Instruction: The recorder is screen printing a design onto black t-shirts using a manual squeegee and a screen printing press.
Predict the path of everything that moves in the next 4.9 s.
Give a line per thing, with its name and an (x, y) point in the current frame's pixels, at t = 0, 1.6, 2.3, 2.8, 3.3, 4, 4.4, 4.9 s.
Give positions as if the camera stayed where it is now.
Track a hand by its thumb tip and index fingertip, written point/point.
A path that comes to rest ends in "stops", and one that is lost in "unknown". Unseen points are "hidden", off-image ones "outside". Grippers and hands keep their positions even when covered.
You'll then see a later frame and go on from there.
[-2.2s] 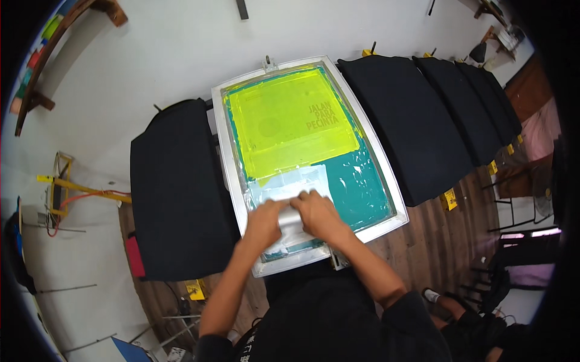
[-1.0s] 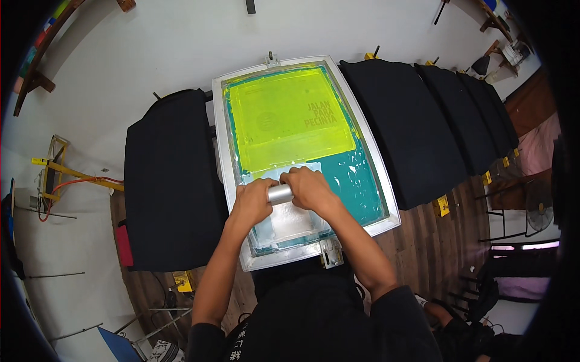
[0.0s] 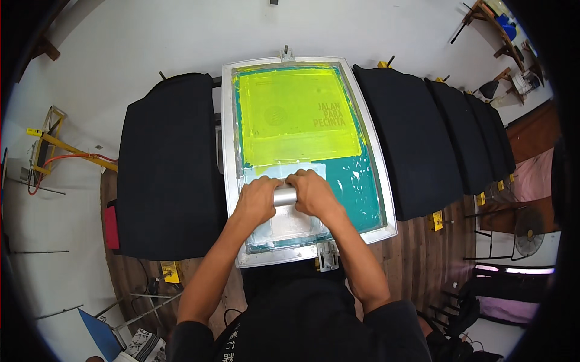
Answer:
aluminium-handled squeegee: (285, 195) (289, 218) (285, 238) (283, 238) (286, 233) (289, 245) (277, 199) (280, 204)
left hand: (269, 199)/(280, 185) (275, 230)/(285, 209) (267, 252)/(283, 228) (265, 252)/(282, 228) (265, 249)/(284, 223) (270, 265)/(285, 239) (265, 204)/(277, 189) (265, 210)/(277, 193)
right hand: (300, 199)/(290, 184) (308, 228)/(295, 208) (298, 241)/(291, 229) (297, 240)/(291, 230) (299, 238)/(292, 225) (299, 252)/(294, 239) (292, 199)/(285, 190) (295, 207)/(290, 196)

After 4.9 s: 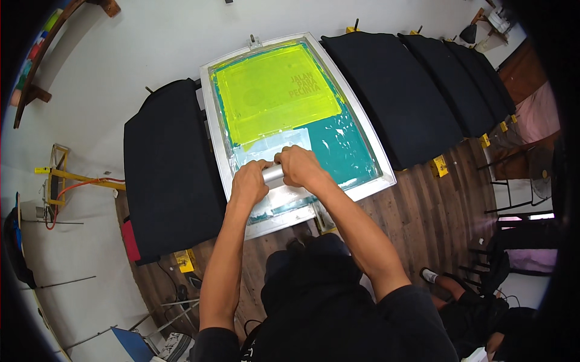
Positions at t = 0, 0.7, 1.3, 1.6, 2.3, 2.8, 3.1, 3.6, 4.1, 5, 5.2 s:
aluminium-handled squeegee: (273, 175) (294, 202) (298, 196) (297, 196) (297, 199) stops
aluminium printing screen with green mesh: (289, 127) (288, 119) (288, 111) (288, 112) stops
left hand: (259, 182)/(268, 165) (277, 212)/(283, 194) (283, 208)/(289, 192) (282, 209)/(288, 190) (283, 213)/(287, 197) (283, 212)/(287, 198) (282, 212)/(286, 196) (282, 215)/(286, 197) (282, 214)/(286, 196) stops
right hand: (288, 175)/(281, 166) (311, 208)/(301, 182) (339, 206)/(332, 216) (338, 208)/(334, 217) (334, 207)/(334, 218) stops

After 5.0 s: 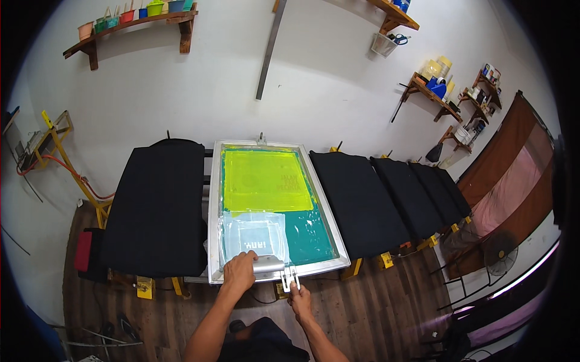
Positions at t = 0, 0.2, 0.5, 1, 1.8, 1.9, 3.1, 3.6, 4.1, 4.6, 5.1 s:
aluminium-handled squeegee: (263, 264) (262, 264) (263, 267) (263, 270) (262, 265) (259, 250) (266, 269) (257, 252) (253, 238) (255, 264) (252, 251)
left hand: (248, 271)/(254, 259) (248, 271)/(254, 259) (250, 273)/(257, 263) (252, 277)/(258, 264) (250, 271)/(257, 258) (246, 257)/(254, 246) (253, 278)/(262, 264) (246, 259)/(253, 249) (240, 244)/(249, 229) (242, 274)/(252, 257) (239, 261)/(249, 245)
right hand: (292, 282)/(292, 291) (291, 282)/(291, 291) (298, 288)/(291, 297) (272, 280)/(264, 259) (276, 273)/(263, 254) (273, 259)/(262, 242) (279, 276)/(271, 262) (270, 262)/(262, 245) (266, 241)/(258, 229) (268, 273)/(259, 256) (262, 257)/(255, 246)

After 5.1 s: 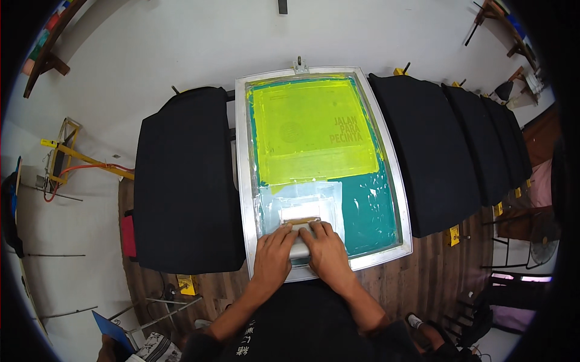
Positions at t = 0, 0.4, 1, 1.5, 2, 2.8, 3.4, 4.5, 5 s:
aluminium-handled squeegee: (299, 239) (301, 240) (299, 242) (300, 248) (302, 252) (304, 258) (306, 265) (302, 255) (308, 220)
left hand: (283, 252)/(295, 231) (285, 254)/(297, 232) (283, 256)/(294, 235) (283, 264)/(295, 241) (287, 265)/(297, 243) unknown
right hand: (312, 246)/(303, 232) (315, 247)/(306, 229) (314, 248)/(302, 231) (314, 258)/(303, 238) (318, 261)/(305, 241) (319, 267)/(307, 246) (323, 277)/(309, 256) (314, 267)/(304, 247) (322, 227)/(311, 209)

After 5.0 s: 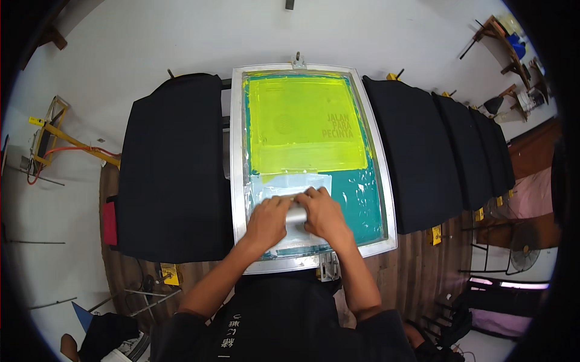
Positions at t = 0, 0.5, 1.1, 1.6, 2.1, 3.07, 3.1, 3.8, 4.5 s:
aluminium-handled squeegee: (295, 213) (299, 234) (297, 258) (295, 229) (290, 205) (296, 219) (294, 219) (295, 199) (299, 250)
left hand: (280, 219)/(289, 205) (282, 240)/(292, 224) (282, 267)/(291, 250) (281, 240)/(292, 222) (275, 213)/(286, 199) (278, 233)/(288, 217) (276, 227)/(287, 210) (277, 210)/(285, 196) (284, 261)/(292, 244)
right hand: (309, 220)/(299, 201) (314, 241)/(300, 223) (312, 265)/(300, 247) (310, 241)/(303, 222) (305, 207)/(298, 197) (311, 230)/(301, 214) (309, 225)/(299, 208) (306, 206)/(296, 192) (313, 262)/(303, 239)

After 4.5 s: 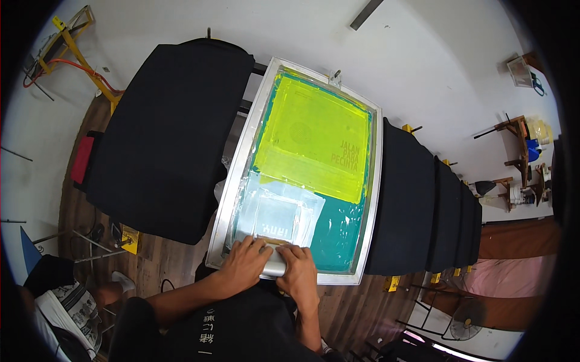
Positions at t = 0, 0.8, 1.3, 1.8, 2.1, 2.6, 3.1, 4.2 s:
aluminium-handled squeegee: (274, 258) (272, 236) (271, 235) (263, 261) (269, 231) (266, 263) (277, 239) (271, 234)
left hand: (255, 265)/(268, 250) (251, 245)/(269, 229) (251, 241)/(268, 225) (241, 270)/(261, 253) (255, 235)/(270, 222) (247, 272)/(263, 256) (255, 255)/(275, 232) (249, 247)/(269, 227)
right hand: (283, 273)/(281, 249) (281, 254)/(281, 229) (285, 247)/(283, 232) (272, 278)/(271, 255) (284, 241)/(279, 225) (275, 280)/(275, 256) (291, 257)/(284, 230) (282, 251)/(276, 227)

